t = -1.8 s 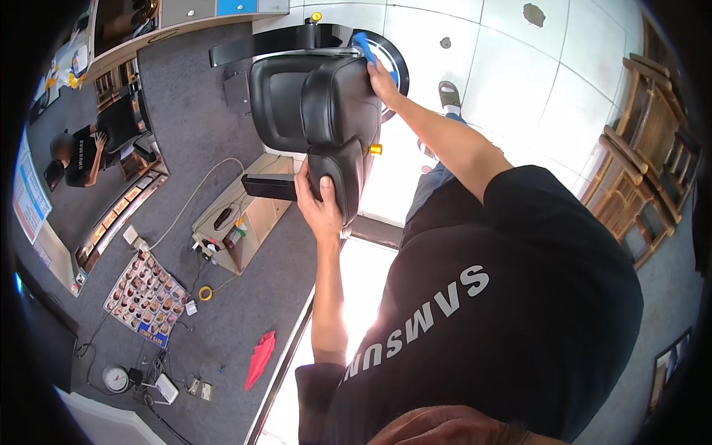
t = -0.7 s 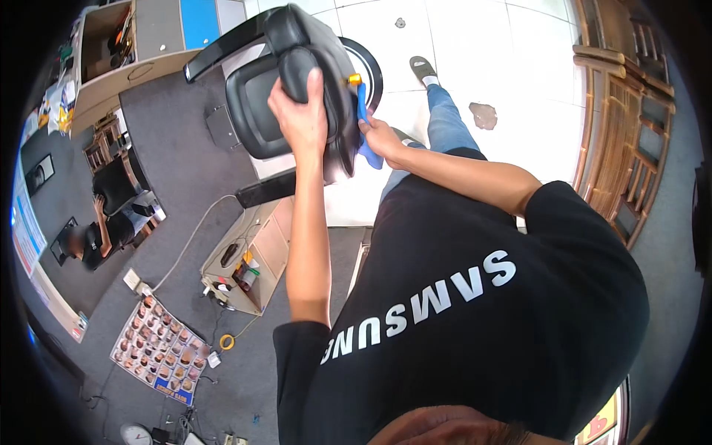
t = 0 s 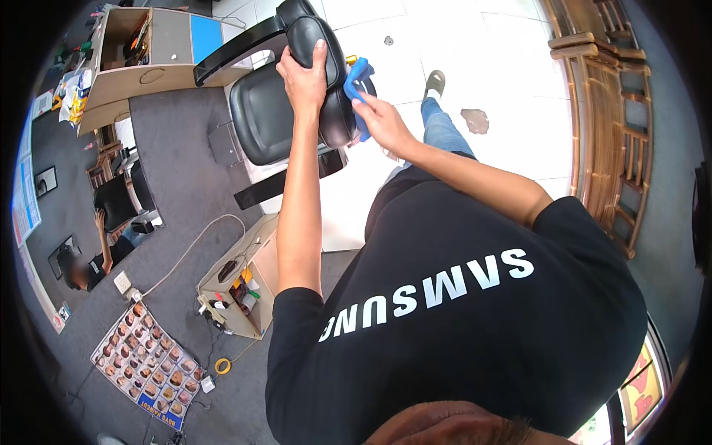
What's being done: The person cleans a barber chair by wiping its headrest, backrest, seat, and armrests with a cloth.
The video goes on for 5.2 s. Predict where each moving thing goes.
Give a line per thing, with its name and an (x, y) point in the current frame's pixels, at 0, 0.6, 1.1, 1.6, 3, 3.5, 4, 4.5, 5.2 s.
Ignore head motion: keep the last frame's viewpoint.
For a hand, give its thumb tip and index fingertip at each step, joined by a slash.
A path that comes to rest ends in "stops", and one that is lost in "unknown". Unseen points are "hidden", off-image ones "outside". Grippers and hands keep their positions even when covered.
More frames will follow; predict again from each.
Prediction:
blue cleaning cloth: (356, 89) (370, 51) (379, 117) (360, 79) (369, 105) (362, 39) (352, 94) (366, 79) (360, 53)
left hand: (324, 43)/(289, 49) (319, 47)/(292, 50) (313, 53)/(293, 54) (312, 55)/(290, 56) (339, 73)/(288, 72) stops
right hand: (355, 104)/(352, 98) (360, 73)/(358, 60) (383, 91)/(373, 92) (352, 78)/(354, 83) (358, 93)/(352, 103) (358, 50)/(350, 52) (360, 113)/(348, 104) (380, 84)/(367, 78) (361, 46)/(353, 50)

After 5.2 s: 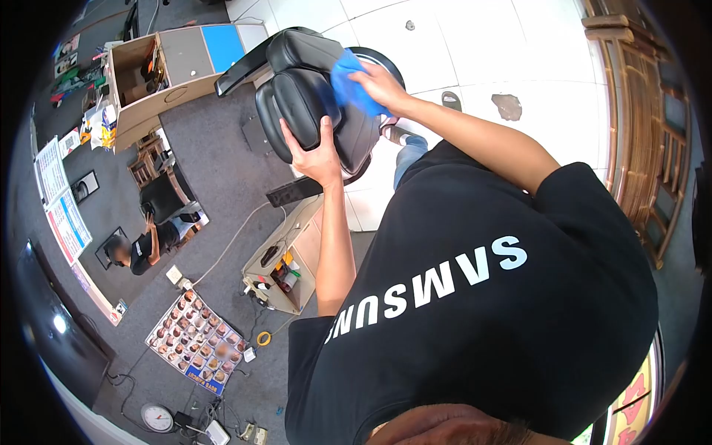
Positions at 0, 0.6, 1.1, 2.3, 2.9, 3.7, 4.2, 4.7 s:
blue cleaning cloth: (352, 83) (312, 59) (365, 118) (340, 83) (409, 102) (376, 121) (359, 71) (384, 133)
right hand: (351, 77)/(345, 80) (327, 67)/(322, 63) (371, 105)/(362, 103) (335, 82)/(334, 77) (395, 92)/(397, 84) (370, 114)/(365, 108) (356, 65)/(350, 56) (383, 133)/(381, 120)

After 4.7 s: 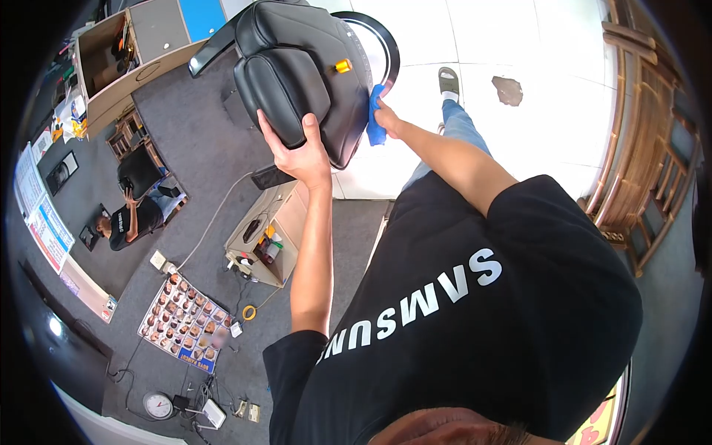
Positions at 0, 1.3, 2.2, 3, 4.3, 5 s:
blue cleaning cloth: (376, 116) (287, 159) (327, 217) (298, 103) (247, 67) (272, 64)
left hand: (312, 111)/(258, 114) (294, 161)/(294, 150) (332, 229)/(319, 194) (313, 122)/(302, 103) (243, 79)/(278, 62) (284, 75)/(286, 57)
right hand: (375, 116)/(374, 100) (315, 184)/(308, 182) (328, 214)/(332, 205) (258, 147)/(264, 146) (267, 138)/(270, 143) (269, 137)/(271, 141)

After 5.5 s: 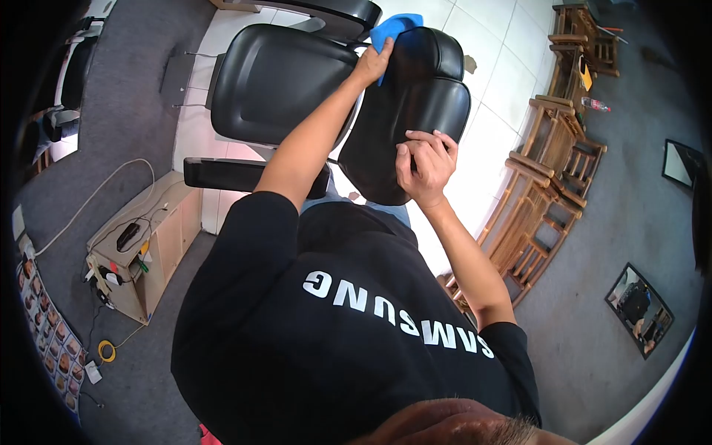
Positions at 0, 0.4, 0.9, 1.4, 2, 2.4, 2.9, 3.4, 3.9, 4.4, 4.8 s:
blue cleaning cloth: (389, 33) (364, 60) (341, 138) (398, 57) (340, 158) (380, 80) (353, 161) (343, 132) (339, 130) (334, 146) (345, 127)
left hand: (391, 37)/(386, 47) (370, 69)/(362, 77) (347, 150)/(343, 151) (404, 77)/(408, 83) (341, 170)/(342, 158) (393, 91)/(389, 96) (359, 186)/(357, 176) (356, 132)/(351, 138) (347, 133)/(337, 143) (349, 145)/(345, 153) (346, 111)/(362, 127)

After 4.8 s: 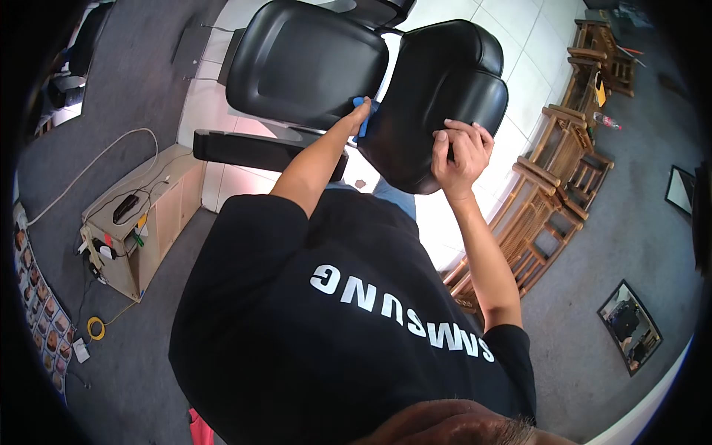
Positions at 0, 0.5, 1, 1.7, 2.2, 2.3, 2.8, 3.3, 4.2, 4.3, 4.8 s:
blue cleaning cloth: (365, 112) (398, 38) (392, 101) (406, 111) (412, 150) (405, 141) (360, 116) (365, 161) (493, 222) (493, 219) (515, 109)
left hand: (369, 96)/(382, 114) (408, 32)/(396, 46) (396, 126)/(390, 116) (402, 139)/(407, 119) (410, 188)/(414, 149) (401, 175)/(403, 145) (365, 113)/(362, 127) (374, 155)/(371, 172) (500, 253)/(493, 234) (496, 263)/(501, 237) (486, 253)/(499, 229)
right hand: (445, 131)/(444, 137) (445, 131)/(445, 137) (444, 131)/(445, 139) (443, 131)/(446, 138) (443, 131)/(443, 137) (442, 131)/(442, 137) (444, 129)/(443, 137) (443, 130)/(445, 138) (518, 216)/(485, 184) (522, 202)/(479, 199) (542, 101)/(518, 85)

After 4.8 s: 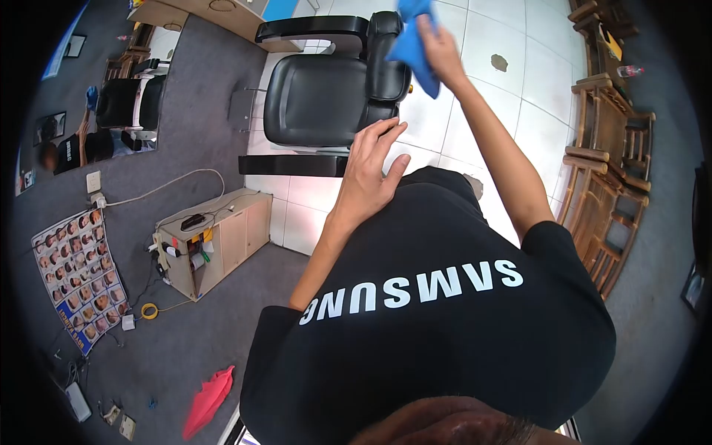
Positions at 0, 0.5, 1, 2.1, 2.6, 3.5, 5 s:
blue cleaning cloth: (414, 44) (359, 120) outside (368, 20) (372, 34) (368, 37) (406, 52)
left hand: (407, 158)/(405, 127) (332, 133)/(322, 114) (405, 99)/(371, 69) (383, 102)/(361, 91) (371, 111)/(354, 104) (363, 122)/(351, 117) (367, 118)/(353, 114)
right hand: (417, 22)/(413, 29) (371, 112)/(369, 113) (393, 6)/(393, 13) (380, 13)/(378, 27) (383, 23)/(376, 37) (374, 32)/(379, 46) (408, 56)/(402, 67)

